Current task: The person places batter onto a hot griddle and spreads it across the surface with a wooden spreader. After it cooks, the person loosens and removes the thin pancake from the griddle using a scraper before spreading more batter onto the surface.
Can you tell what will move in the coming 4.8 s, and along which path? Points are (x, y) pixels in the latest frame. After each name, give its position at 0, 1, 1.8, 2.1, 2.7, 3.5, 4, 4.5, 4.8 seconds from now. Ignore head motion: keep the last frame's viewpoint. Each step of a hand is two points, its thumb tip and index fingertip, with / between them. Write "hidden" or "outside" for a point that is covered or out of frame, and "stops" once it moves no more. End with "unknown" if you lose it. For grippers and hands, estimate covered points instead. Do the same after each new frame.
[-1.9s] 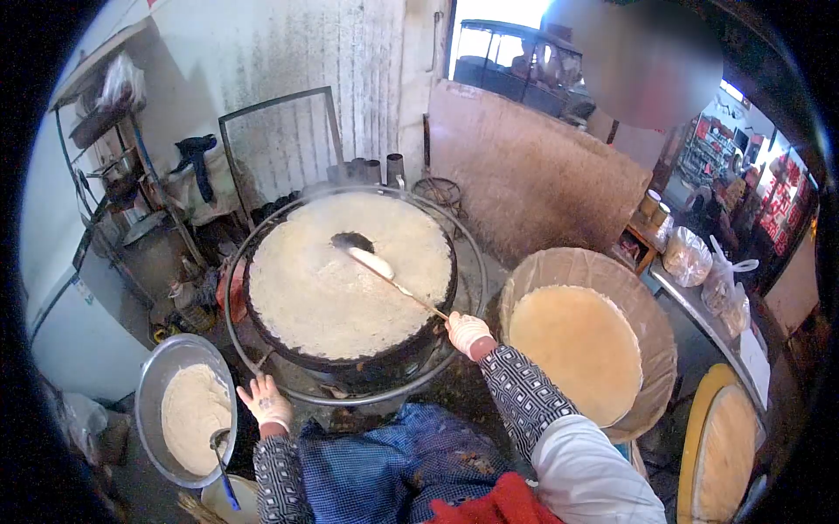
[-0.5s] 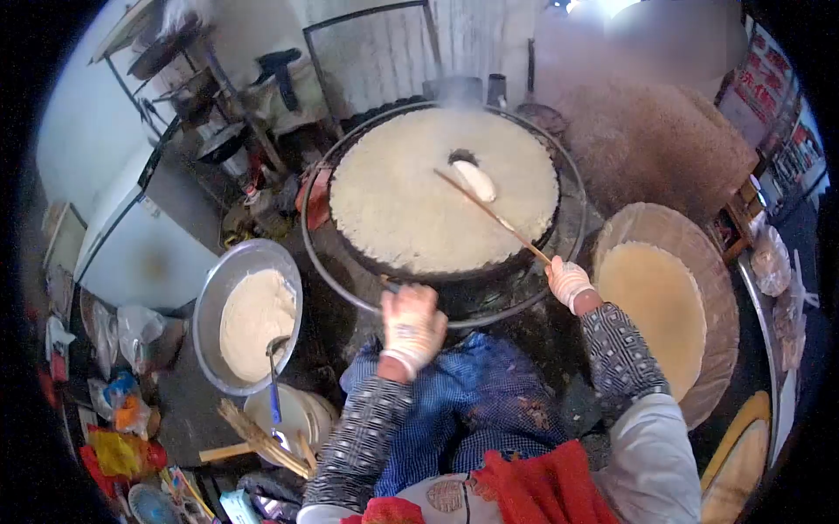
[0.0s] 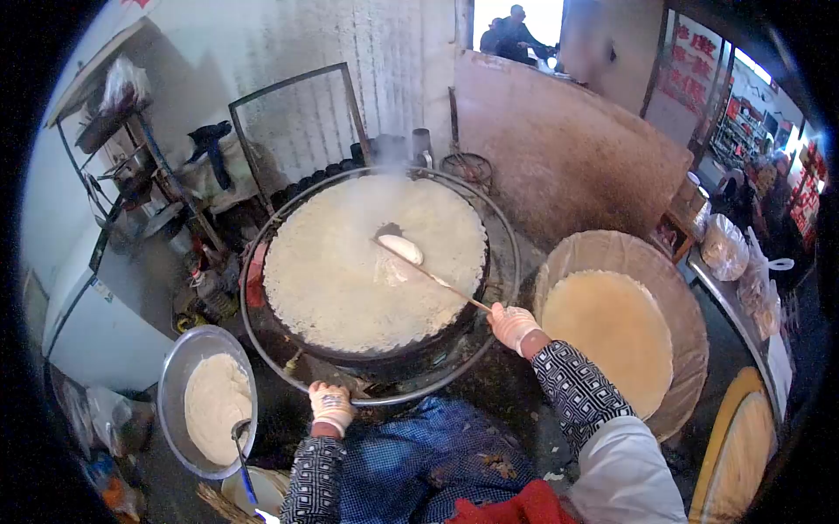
thin wooden spreader stick: (435, 278) (439, 311) (391, 304) (376, 311) (386, 327) (357, 337) (443, 299) (373, 336) (393, 304)
metal ladle with blue handle: (241, 449) (241, 449) (236, 445) (238, 446) (244, 337) (333, 301) (223, 389) (240, 431) (235, 425)
left hand: (351, 405)/(346, 400) (310, 392)/(307, 393) (259, 475)/(242, 469) (252, 488)/(239, 481) (267, 417)/(249, 398) (371, 337)/(364, 331) (240, 430)/(238, 426) (253, 451)/(252, 448) (256, 417)/(241, 392)
right hand: (492, 322)/(501, 319) (457, 354)/(458, 338) (407, 339)/(412, 324) (388, 349)/(390, 336) (394, 367)/(391, 353) (409, 404)/(404, 390) (487, 364)/(483, 349) (455, 367)/(438, 348) (429, 357)/(428, 339)

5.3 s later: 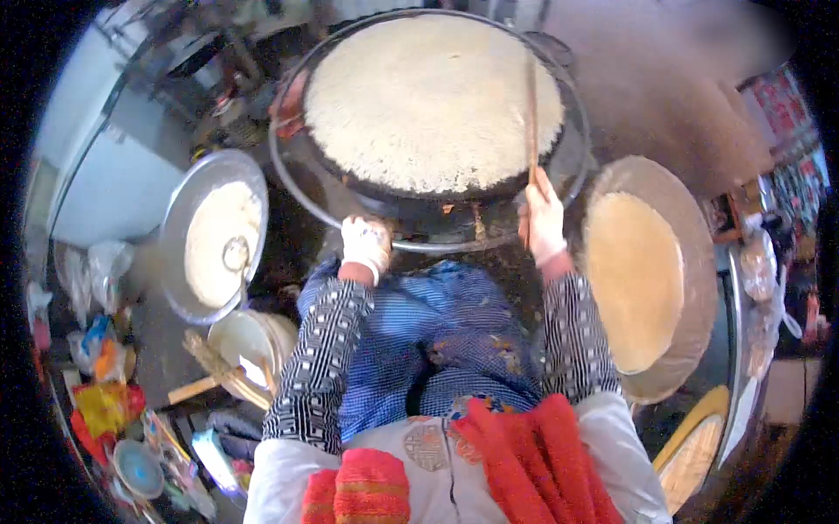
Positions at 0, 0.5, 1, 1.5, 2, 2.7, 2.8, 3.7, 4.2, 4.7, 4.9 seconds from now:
thin wooden spreader stick: (532, 131) (387, 194) (389, 174) (415, 182) (517, 119) (405, 170) (437, 174) (550, 94) (360, 232) (272, 362) (268, 397)
long flat wooden spreader: (269, 377) (269, 377) (269, 377) (269, 377) (269, 377) (269, 377) (269, 377) (269, 377) (269, 377) (269, 377) (278, 413)
left hand: (385, 247)/(380, 238) (442, 347)/(440, 329) (429, 332)/(421, 310) (418, 259)/(407, 241) (446, 263)/(435, 245) (429, 256)/(422, 245) (415, 257)/(409, 246) (299, 188)/(299, 190) (472, 326)/(471, 317) (414, 388)/(424, 376) (420, 388)/(420, 369)
right hand: (515, 196)/(519, 175) (454, 269)/(451, 246) (440, 263)/(437, 239) (468, 260)/(464, 235) (530, 184)/(528, 161) (457, 266)/(448, 238) (501, 257)/(488, 225) (561, 139)/(560, 124) (427, 341)/(413, 316) (266, 412)/(276, 419) (272, 446)/(284, 447)

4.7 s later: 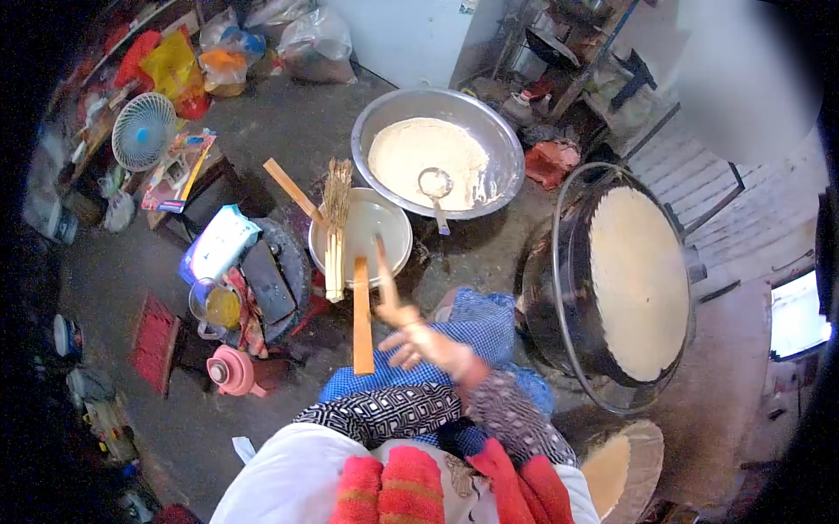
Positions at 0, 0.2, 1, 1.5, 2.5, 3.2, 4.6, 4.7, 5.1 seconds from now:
thin wooden spreader stick: (385, 278) (332, 284) (332, 284) hidden hidden hidden hidden hidden hidden
long flat wooden spreader: (362, 317) (360, 318) (561, 324) (599, 419) (601, 363) (571, 324) (558, 301) (577, 310) (566, 345)
large round rotating griddle with ring rail: (632, 284) (632, 284) (632, 284) (632, 284) (632, 284) (632, 284) (613, 285) stops
left hand: (500, 425)/(515, 425) (492, 428)/(507, 418) (556, 382)/(574, 359) (605, 418)/(632, 400) (618, 375)/(645, 344) (584, 322)/(607, 287) (537, 325)/(541, 311) (539, 338)/(541, 323) (557, 414)/(577, 394)
right hand: (404, 324)/(379, 330) (353, 343)/(349, 351) (520, 441)/(530, 429) (560, 475)/(563, 468) (538, 447)/(556, 435) (556, 413)/(561, 394) (549, 390)/(564, 374) (553, 393)/(566, 378) (538, 440)/(557, 426)

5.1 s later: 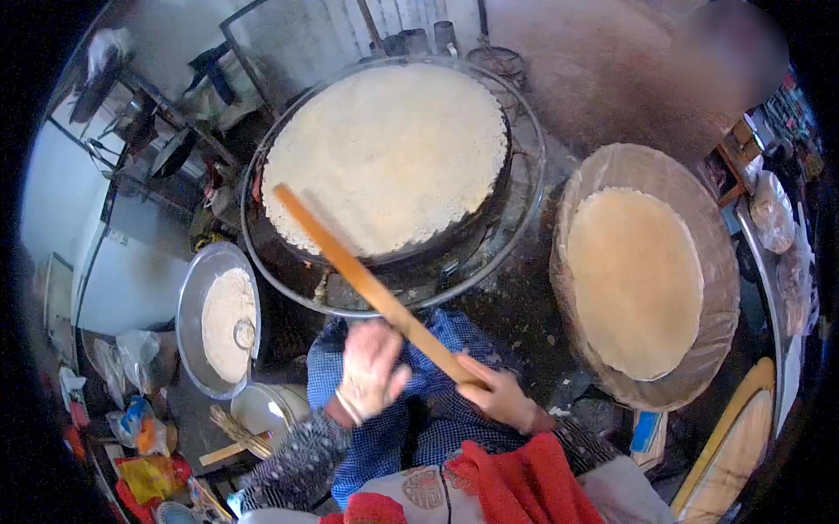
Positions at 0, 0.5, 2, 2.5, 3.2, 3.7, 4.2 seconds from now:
long flat wooden spreader: (378, 293) (488, 230) (361, 282) (381, 228) (381, 312) (431, 275) (306, 306)
large round rotating griddle with ring rail: (385, 162) (385, 162) (385, 162) (384, 169) (361, 179) stops
left hand: (418, 370)/(406, 334) (486, 219)/(469, 175) (358, 275)/(332, 230) (341, 325)/(330, 313) (381, 373)/(362, 340) (428, 263)/(420, 213) (304, 306)/(277, 264)
right hand: (459, 389)/(461, 352) (524, 336)/(523, 314) (418, 370)/(422, 341) (456, 310)/(454, 278) (453, 413)/(457, 379) (458, 380)/(462, 357) (373, 383)/(373, 354)

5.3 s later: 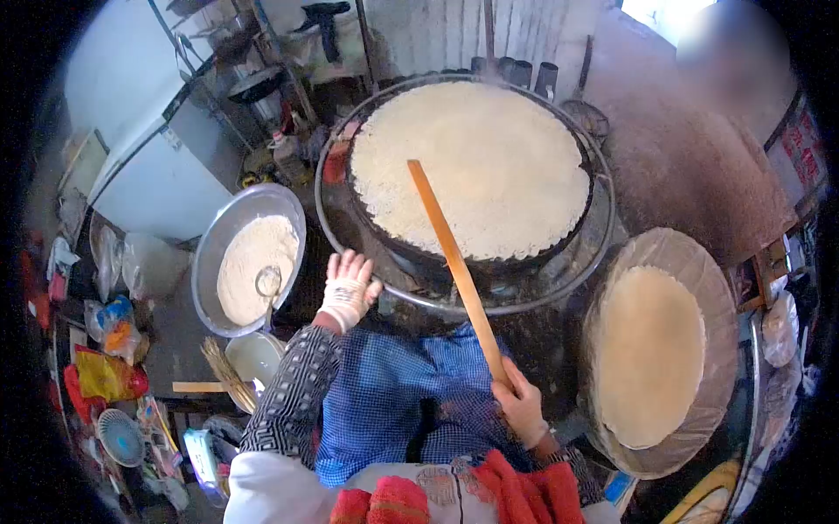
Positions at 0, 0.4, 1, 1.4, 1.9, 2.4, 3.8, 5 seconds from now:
long flat wooden spreader: (459, 271) (416, 272) (549, 319) (517, 253) (412, 250) (575, 287) (516, 246) hidden
left hand: (380, 284)/(369, 259) (442, 315)/(433, 298) (563, 332)/(579, 275) (519, 237)/(522, 196) (399, 228)/(391, 186) (562, 273)/(575, 223) (481, 360)/(469, 339) (386, 339)/(369, 318)
right hand: (488, 387)/(496, 362) (468, 376)/(475, 352) (549, 452)/(541, 433) (542, 347)/(540, 332) (453, 329)/(461, 301) (547, 392)/(566, 372) (537, 356)/(547, 333) (593, 489)/(623, 492)

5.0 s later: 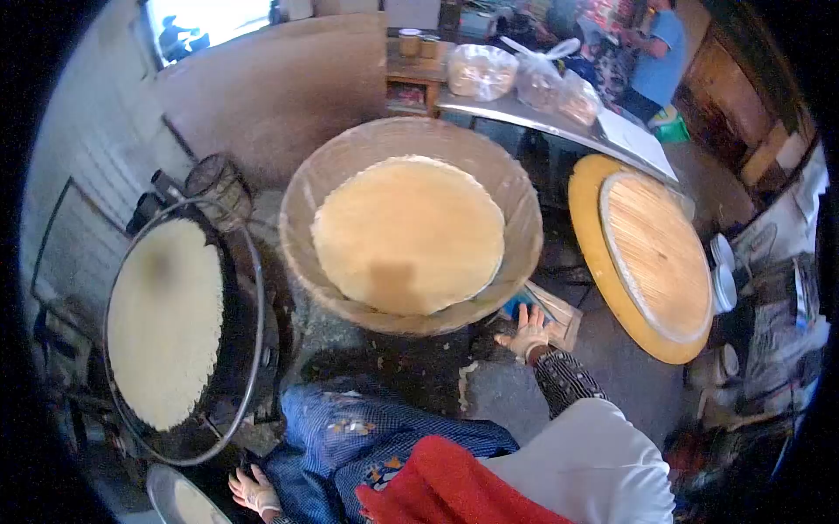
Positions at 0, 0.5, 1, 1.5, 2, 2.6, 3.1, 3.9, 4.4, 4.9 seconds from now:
blue scraper with metal blade: (516, 305) (490, 352) (256, 400) (220, 432) (293, 439) (197, 403) (191, 403) (194, 392) (191, 423) (187, 426)
left hand: (254, 468)/(237, 470) (254, 469)/(238, 472) (245, 478)/(232, 482) (242, 482)/(236, 488) (248, 474)/(242, 483) (242, 477)/(233, 482) (177, 478)/(155, 468) (283, 455)/(261, 437) (258, 484)/(230, 480) (253, 486)/(227, 482)
right hand: (497, 341)/(523, 307) (509, 356)/(509, 348) (271, 386)/(252, 388) (247, 439)/(242, 438) (323, 454)/(314, 455) (204, 394)/(195, 392) (196, 395)/(187, 393) (198, 384)/(196, 383) (188, 411)/(191, 409) (190, 408)/(188, 407)

